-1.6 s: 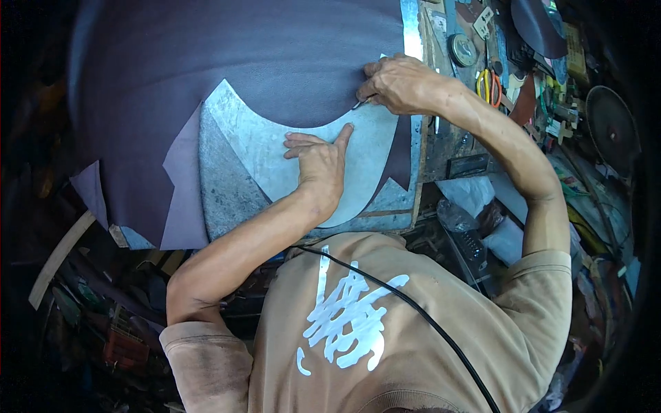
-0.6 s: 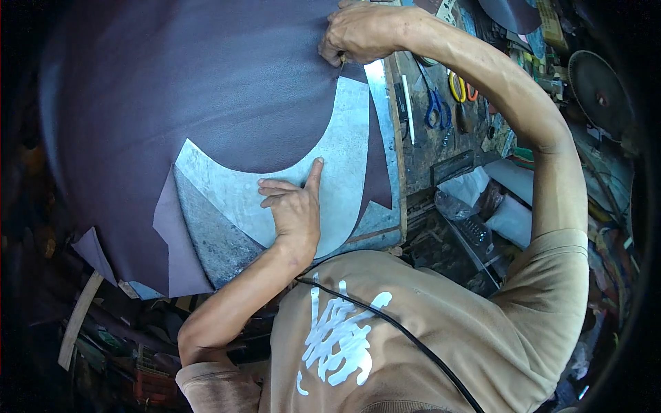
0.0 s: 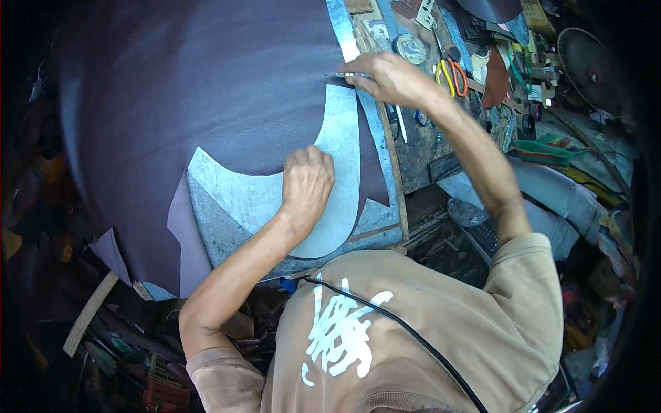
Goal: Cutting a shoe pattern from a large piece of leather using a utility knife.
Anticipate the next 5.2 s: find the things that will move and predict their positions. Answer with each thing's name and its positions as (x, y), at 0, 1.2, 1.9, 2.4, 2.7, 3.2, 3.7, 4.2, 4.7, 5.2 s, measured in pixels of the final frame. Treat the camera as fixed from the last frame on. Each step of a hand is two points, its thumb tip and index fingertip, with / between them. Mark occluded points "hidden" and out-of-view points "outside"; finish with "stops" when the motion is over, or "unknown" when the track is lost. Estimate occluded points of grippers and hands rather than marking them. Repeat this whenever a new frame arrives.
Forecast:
metal utility knife: (353, 75) (371, 94) (372, 106) (365, 109) (362, 106) (366, 165) (364, 189) (354, 235) (332, 264) (389, 174)
left hand: (312, 174)/(316, 152) (330, 158)/(341, 104) (335, 158)/(345, 106) (344, 162)/(352, 105) (343, 159)/(350, 104) (342, 160)/(345, 105) (340, 199)/(341, 156) (344, 208)/(348, 144) (346, 206)/(350, 141) (341, 201)/(345, 154)
right hand: (353, 78)/(346, 68) (377, 96)/(368, 89) (368, 110)/(372, 96) (362, 108)/(366, 96) (361, 107)/(365, 96) (365, 171)/(368, 159) (364, 191)/(367, 179) (351, 239)/(358, 229) (331, 258)/(339, 251) (378, 179)/(393, 167)

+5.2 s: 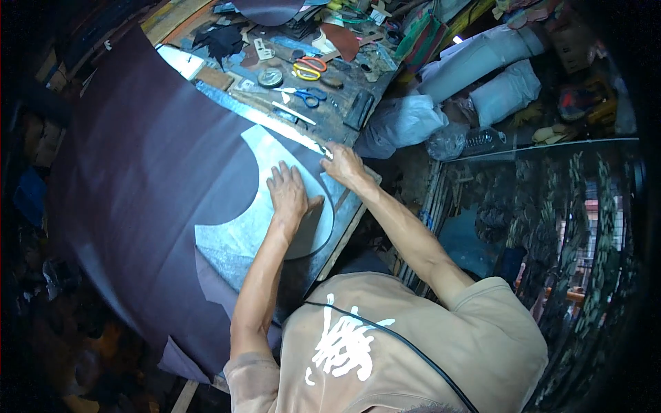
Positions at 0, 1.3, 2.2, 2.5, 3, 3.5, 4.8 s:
metal utility knife: (326, 152) (309, 47) (324, 38) (330, 36) (348, 35) (353, 159) (346, 177)
short rectangular metal template: hidden (285, 48) (309, 43) (315, 43) (322, 36) (322, 158) (313, 166)
left hand: (317, 199)/(291, 167) (310, 192)/(288, 181) (312, 192)/(289, 180) (310, 192)/(288, 178) (309, 184)/(292, 172) (321, 188)/(314, 173) (325, 182)/(312, 169)
right hand: (322, 161)/(326, 147) (303, 56)/(306, 47) (324, 44)/(323, 43) (328, 44)/(329, 45) (341, 41)/(340, 42) (347, 166)/(332, 153) (341, 184)/(328, 167)

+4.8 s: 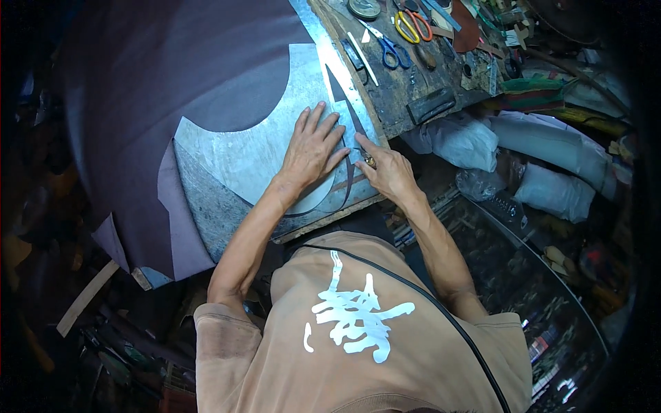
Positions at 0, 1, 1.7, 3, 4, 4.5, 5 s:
metal utility knife: (370, 160) (371, 156) (371, 155) (349, 99) (375, 101) (357, 115) (356, 117)
left hand: (346, 150)/(342, 128) (345, 148)/(340, 120) (347, 149)/(341, 121) (346, 151)/(338, 122) (343, 152)/(338, 122) (346, 151)/(346, 115) (344, 149)/(348, 114)
right hand: (360, 163)/(360, 137) (362, 156)/(358, 131) (361, 156)/(358, 131) (359, 103)/(347, 93) (377, 104)/(375, 90) (357, 119)/(359, 105) (357, 118)/(360, 106)

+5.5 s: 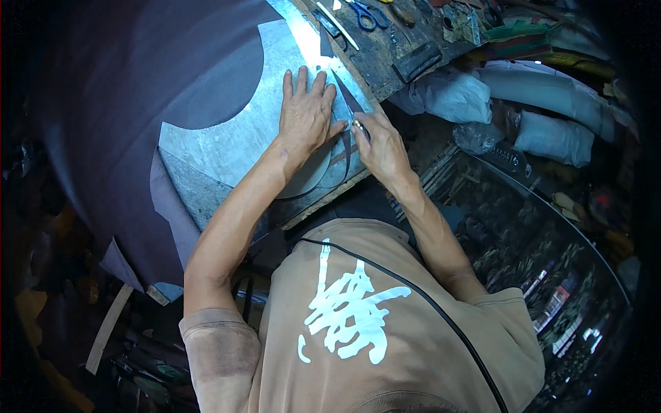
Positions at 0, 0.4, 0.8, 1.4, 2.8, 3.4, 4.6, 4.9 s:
metal utility knife: (359, 127) (370, 155) (382, 138) (357, 126) (411, 120) (382, 132) (368, 89) (370, 87)
short rectangular metal template: (339, 106) (339, 106) (339, 106) (339, 106) (339, 106) (339, 106) (342, 83) (346, 75)
narrow dark brown leather offcut: (350, 101) (350, 101) (350, 101) (350, 101) (350, 101) (366, 115) (351, 94) (348, 90)
left hand: (341, 121)/(329, 87) (341, 120)/(329, 86) (337, 119)/(330, 93) (333, 118)/(328, 88) (329, 116)/(323, 89) (323, 103)/(328, 88) (338, 49)/(318, 44) (327, 46)/(315, 42)
right hand: (358, 128)/(358, 115) (365, 152)/(368, 140) (383, 141)/(376, 127) (364, 129)/(353, 122) (408, 126)/(405, 117) (371, 139)/(375, 112) (362, 99)/(364, 79) (362, 95)/(365, 78)

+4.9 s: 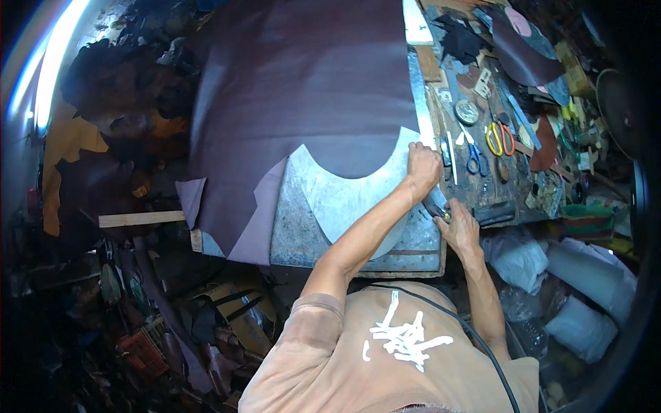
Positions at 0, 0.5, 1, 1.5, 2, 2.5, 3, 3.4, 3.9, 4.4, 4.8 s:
metal utility knife: (447, 216) (460, 213) (450, 208) (458, 212) (502, 111) (486, 86) (498, 238) (524, 300) (414, 244) (419, 238) (424, 234)
short rectangular metal template: (437, 198) (442, 194) (439, 195) (444, 199) (483, 96) (466, 78) hidden hidden hidden hidden hidden
narrow dark brown leather offcut: (431, 210) (431, 206) (427, 210) (431, 210) (436, 243) (468, 243) (475, 242) hidden hidden hidden hidden
left hand: (437, 168)/(430, 160) (421, 180)/(414, 187) (424, 207)/(422, 213) (431, 213)/(430, 218) (443, 225)/(441, 227) (461, 244)/(463, 240) (467, 224)/(469, 217) (340, 196)/(342, 189) (179, 211)/(175, 206) (320, 217)/(317, 197) (320, 201)/(326, 197)
right hand: (439, 219)/(448, 207) (448, 218)/(449, 215) (439, 212)/(440, 214) (445, 218)/(448, 218) (491, 109)/(490, 105) (479, 92)/(480, 99) (485, 239)/(486, 241) (515, 301)/(516, 301) (401, 238)/(407, 235) (410, 220)/(416, 220) (413, 221)/(425, 214)

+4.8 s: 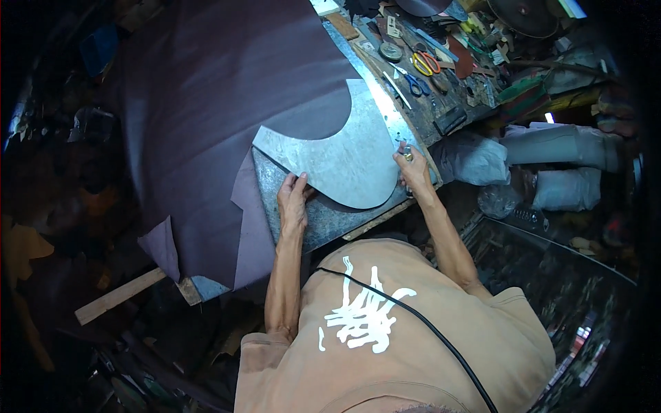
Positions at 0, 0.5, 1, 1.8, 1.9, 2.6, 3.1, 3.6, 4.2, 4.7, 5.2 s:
metal utility knife: (407, 162) (407, 172) (418, 198) (414, 206) (418, 201) (456, 69) outside (424, 26) (432, 29) (440, 55) (438, 35)
curved metal shoe pattern template: (341, 163) (202, 150) (213, 154) stops
curved dark brown leather shoe piece: hidden (345, 169) (351, 183) (368, 177) (373, 174) (461, 84) outside outside stops
long metal strip with rounded end: (438, 45) (438, 45) (438, 45) (438, 45) (438, 45) (438, 45) (438, 45) (438, 45) (438, 45) (423, 38) (426, 20)
left hand: (303, 173)/(305, 169) (167, 194)/(166, 190) (179, 191)/(177, 189) (354, 239)/(353, 230) (348, 241)/(345, 234) (311, 141)/(299, 125) (304, 151)/(292, 136) stops
right hand: (393, 154)/(398, 146) (396, 151)/(393, 155) (404, 193)/(409, 200) (405, 192)/(406, 196) (410, 187)/(409, 187) (450, 72)/(447, 67) outside (421, 16)/(421, 17) (427, 18)/(425, 21) (441, 55)/(439, 53) (426, 28)/(424, 27)

